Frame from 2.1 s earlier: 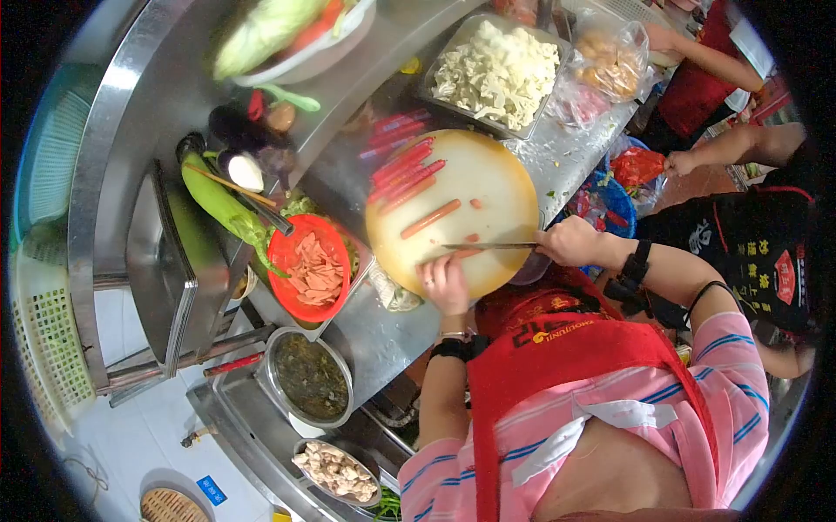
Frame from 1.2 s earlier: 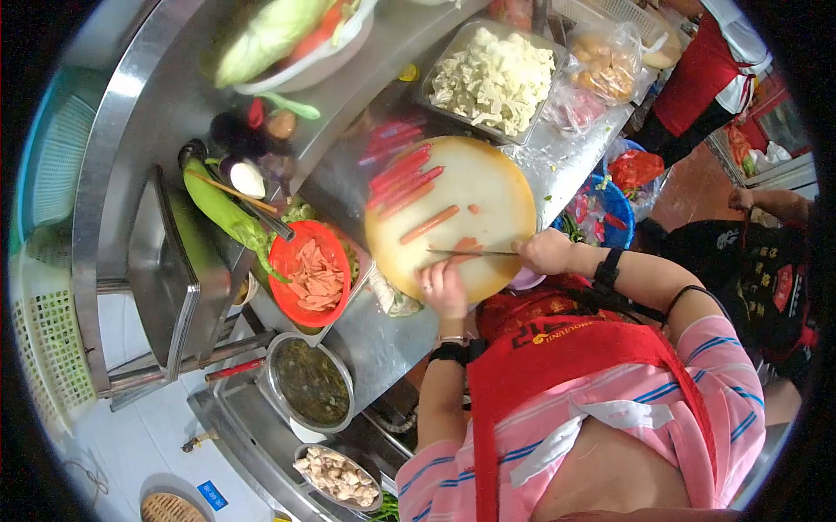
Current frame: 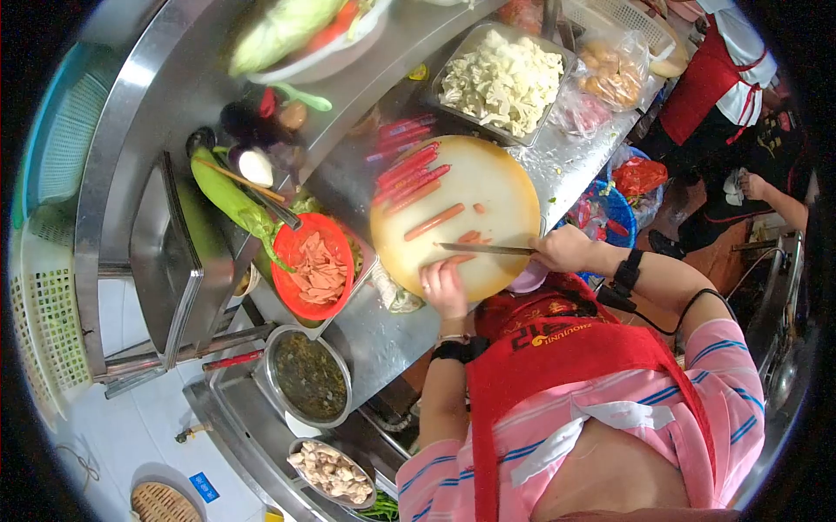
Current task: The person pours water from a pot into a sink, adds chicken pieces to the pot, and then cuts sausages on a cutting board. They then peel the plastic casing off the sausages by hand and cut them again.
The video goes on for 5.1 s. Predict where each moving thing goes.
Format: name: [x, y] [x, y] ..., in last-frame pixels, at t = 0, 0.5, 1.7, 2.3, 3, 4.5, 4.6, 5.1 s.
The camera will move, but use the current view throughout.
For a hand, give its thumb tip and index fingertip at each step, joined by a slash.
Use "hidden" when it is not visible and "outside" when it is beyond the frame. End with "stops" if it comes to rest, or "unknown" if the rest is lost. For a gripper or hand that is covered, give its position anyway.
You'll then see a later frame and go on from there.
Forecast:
steel cleaver: [492, 249] [475, 256] [494, 251] [486, 254] [475, 256] [501, 247] [496, 253] [474, 259]
right hand: [540, 259]/[538, 248] [519, 262]/[520, 253] [541, 260]/[542, 252] [527, 261]/[526, 252] [520, 268]/[519, 257] [541, 259]/[543, 247] [539, 264]/[542, 251] [519, 268]/[519, 258]

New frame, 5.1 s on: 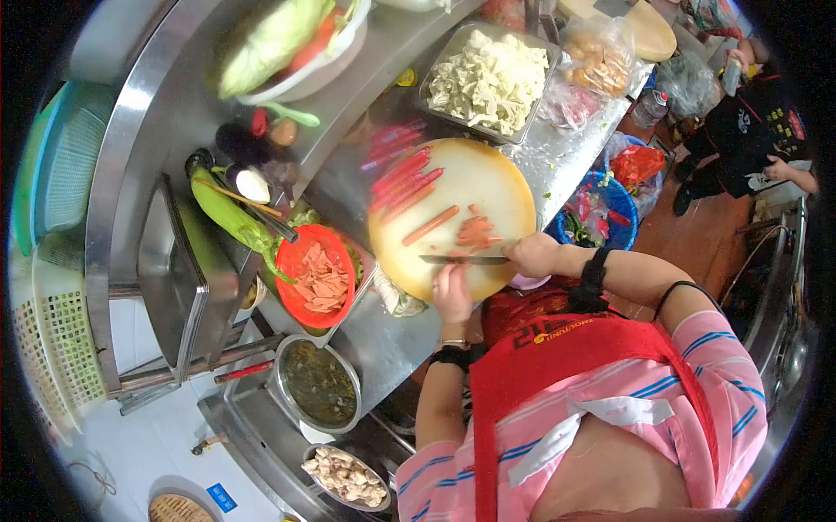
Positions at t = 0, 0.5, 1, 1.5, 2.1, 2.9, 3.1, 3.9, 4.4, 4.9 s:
steel cleaver: [472, 260] [492, 255] [477, 251] [492, 256] [472, 256] [524, 212] [500, 217] [474, 211] [512, 222] [501, 234]
peeled sausage: [430, 224] [430, 224] [430, 224] [430, 224] [430, 224] [430, 224] [430, 224] [424, 227] [436, 236] [462, 256]
pile of sausage slices: [475, 234] [475, 234] [475, 234] [475, 234] [475, 234] [477, 224] [444, 234] hidden hidden hidden
left hand: [462, 273]/[461, 266] [455, 265]/[452, 262] [454, 264]/[451, 263] [454, 265]/[452, 264] [455, 263]/[453, 263] [492, 223]/[476, 210] [460, 225]/[446, 217] [391, 244]/[387, 239] [439, 246]/[431, 235] [460, 262]/[455, 256]
right hand: [516, 266]/[516, 256] [533, 263]/[535, 251] [516, 262]/[510, 248] [533, 266]/[534, 254] [514, 263]/[514, 254] [569, 223]/[553, 208] [545, 227]/[529, 209] [526, 226]/[517, 210] [557, 247]/[552, 238] [547, 247]/[546, 236]

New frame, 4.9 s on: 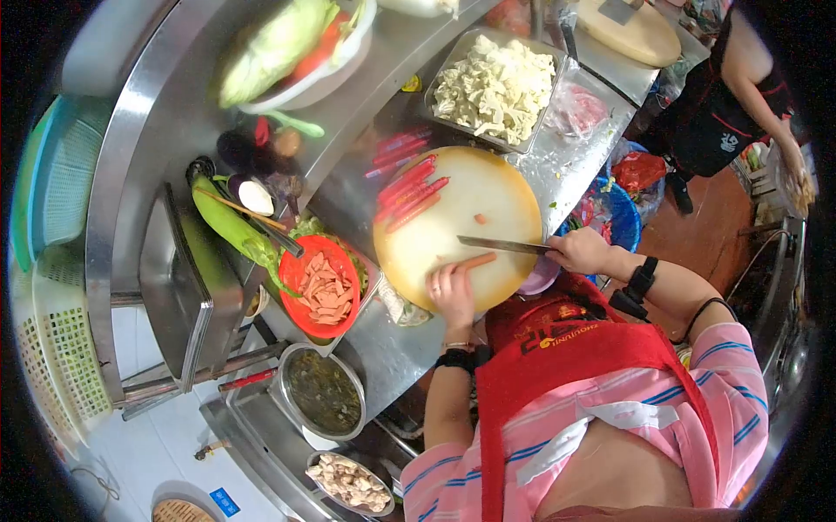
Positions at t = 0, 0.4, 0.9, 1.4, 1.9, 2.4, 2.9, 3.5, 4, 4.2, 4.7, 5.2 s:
steel cleaver: [507, 245] [498, 250] [489, 257] [484, 257] [487, 256] [479, 255] [488, 260] [490, 260] [485, 259] [489, 259] [477, 263] [488, 263]
right hand: [553, 259]/[552, 248] [543, 262]/[547, 253] [531, 266]/[535, 257] [526, 263]/[529, 255] [528, 267]/[534, 258] [522, 266]/[524, 257] [529, 269]/[534, 259] [532, 266]/[538, 255] [524, 268]/[528, 257] [530, 270]/[534, 258] [522, 270]/[523, 261] [529, 270]/[533, 259]

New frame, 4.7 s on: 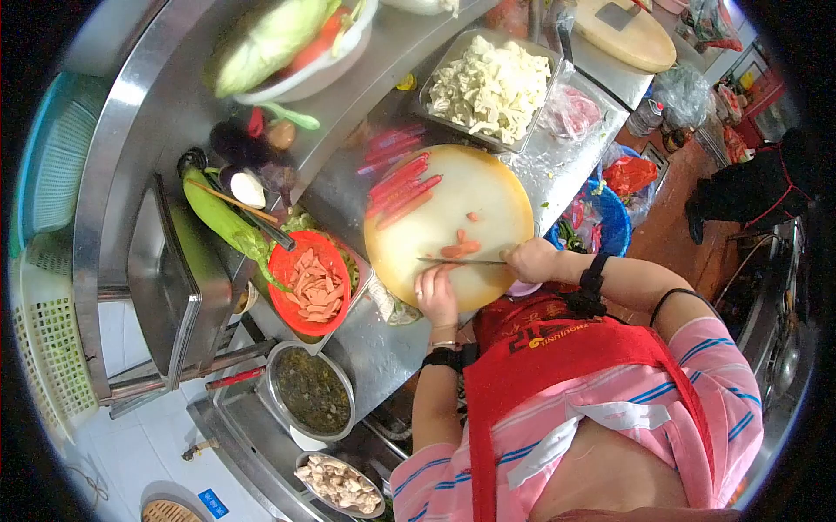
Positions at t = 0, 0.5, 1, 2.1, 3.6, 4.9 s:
steel cleaver: [469, 261] [480, 261] [477, 261] [477, 267] [487, 249] [470, 263]
right hand: [515, 269]/[515, 260] [522, 268]/[526, 257] [519, 270]/[519, 261] [518, 273]/[521, 263] [532, 264]/[532, 255] [509, 274]/[512, 262]

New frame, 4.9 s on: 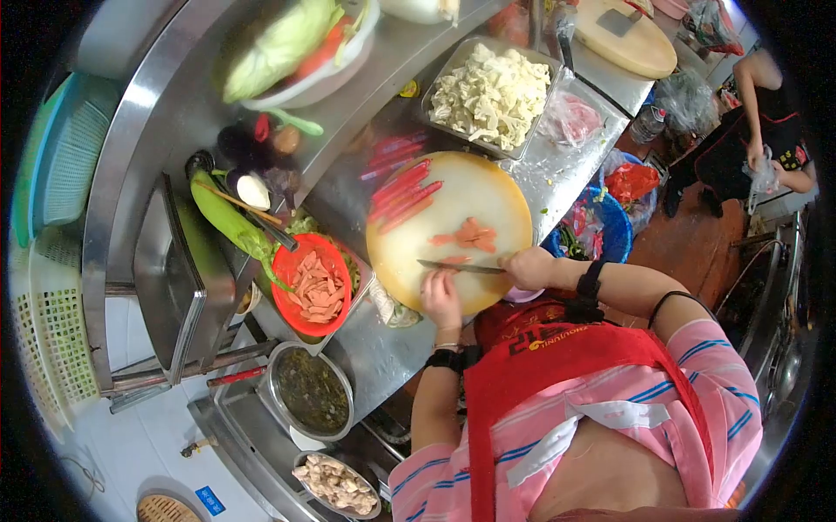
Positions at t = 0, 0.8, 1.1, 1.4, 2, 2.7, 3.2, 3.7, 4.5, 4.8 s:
steel cleaver: [469, 268] [485, 265] [478, 262] [487, 263] [480, 244] [524, 213] [399, 243] [400, 228] [523, 212] [522, 211]
pile of sausage slices: [472, 236] [472, 236] [472, 236] [472, 236] [482, 231] [475, 223] [349, 269] [304, 301] [314, 286] [314, 286]
left hand: [448, 275]/[445, 273] [450, 270]/[446, 271] [451, 269]/[450, 268] [449, 271]/[449, 270] [451, 268]/[448, 266] [484, 225]/[461, 212] [362, 252]/[335, 249] [330, 279]/[318, 280] [464, 226]/[460, 220] [462, 247]/[454, 246]
right hand: [507, 278]/[510, 267] [523, 275]/[527, 266] [516, 273]/[519, 265] [523, 276]/[529, 266] [518, 265]/[522, 255] [569, 220]/[550, 207] [455, 244]/[430, 234] [468, 236]/[448, 216] [561, 241]/[558, 232] [559, 240]/[560, 235]

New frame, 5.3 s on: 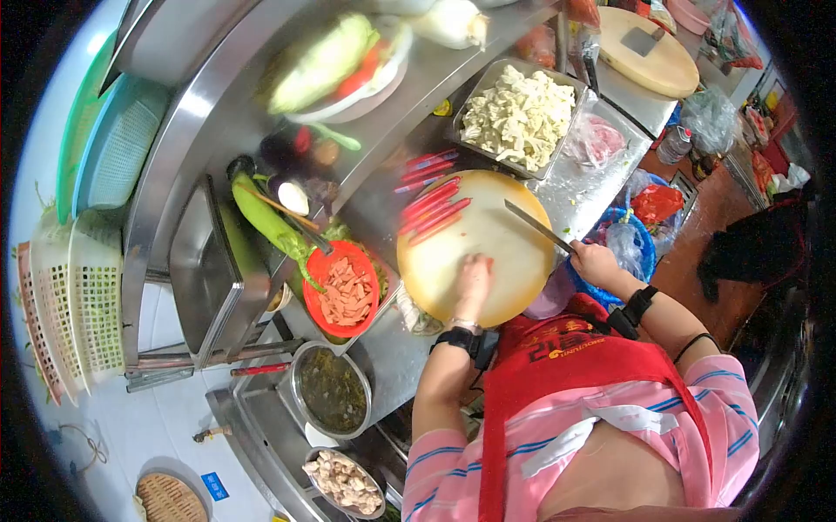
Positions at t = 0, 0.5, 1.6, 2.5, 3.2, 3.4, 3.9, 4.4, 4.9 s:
steel cleaver: [542, 228] [541, 229] [533, 225] [531, 225] [539, 232] [544, 244] [556, 247] [548, 249] [521, 270]
bunch of red-wrapped sausages: [427, 170] [427, 170] [437, 159] [444, 172] [460, 243] stops
red-wrapped sausage: hidden hidden hidden hidden [486, 268] [476, 262] [500, 281] [483, 270] [472, 299]
left hand: [490, 262]/[483, 262] [379, 265]/[373, 263] [423, 184]/[426, 151] [434, 197]/[425, 179] [494, 274]/[481, 263] [492, 261]/[481, 251] [501, 277]/[493, 262] [486, 276]/[480, 265] [467, 295]/[475, 271]
right hand: [574, 256]/[577, 251] [575, 257]/[578, 251] [572, 258]/[576, 254] [571, 259]/[572, 251] [576, 257]/[578, 251] [581, 268]/[582, 261] [592, 272]/[590, 264] [583, 275]/[585, 270] [562, 284]/[558, 276]

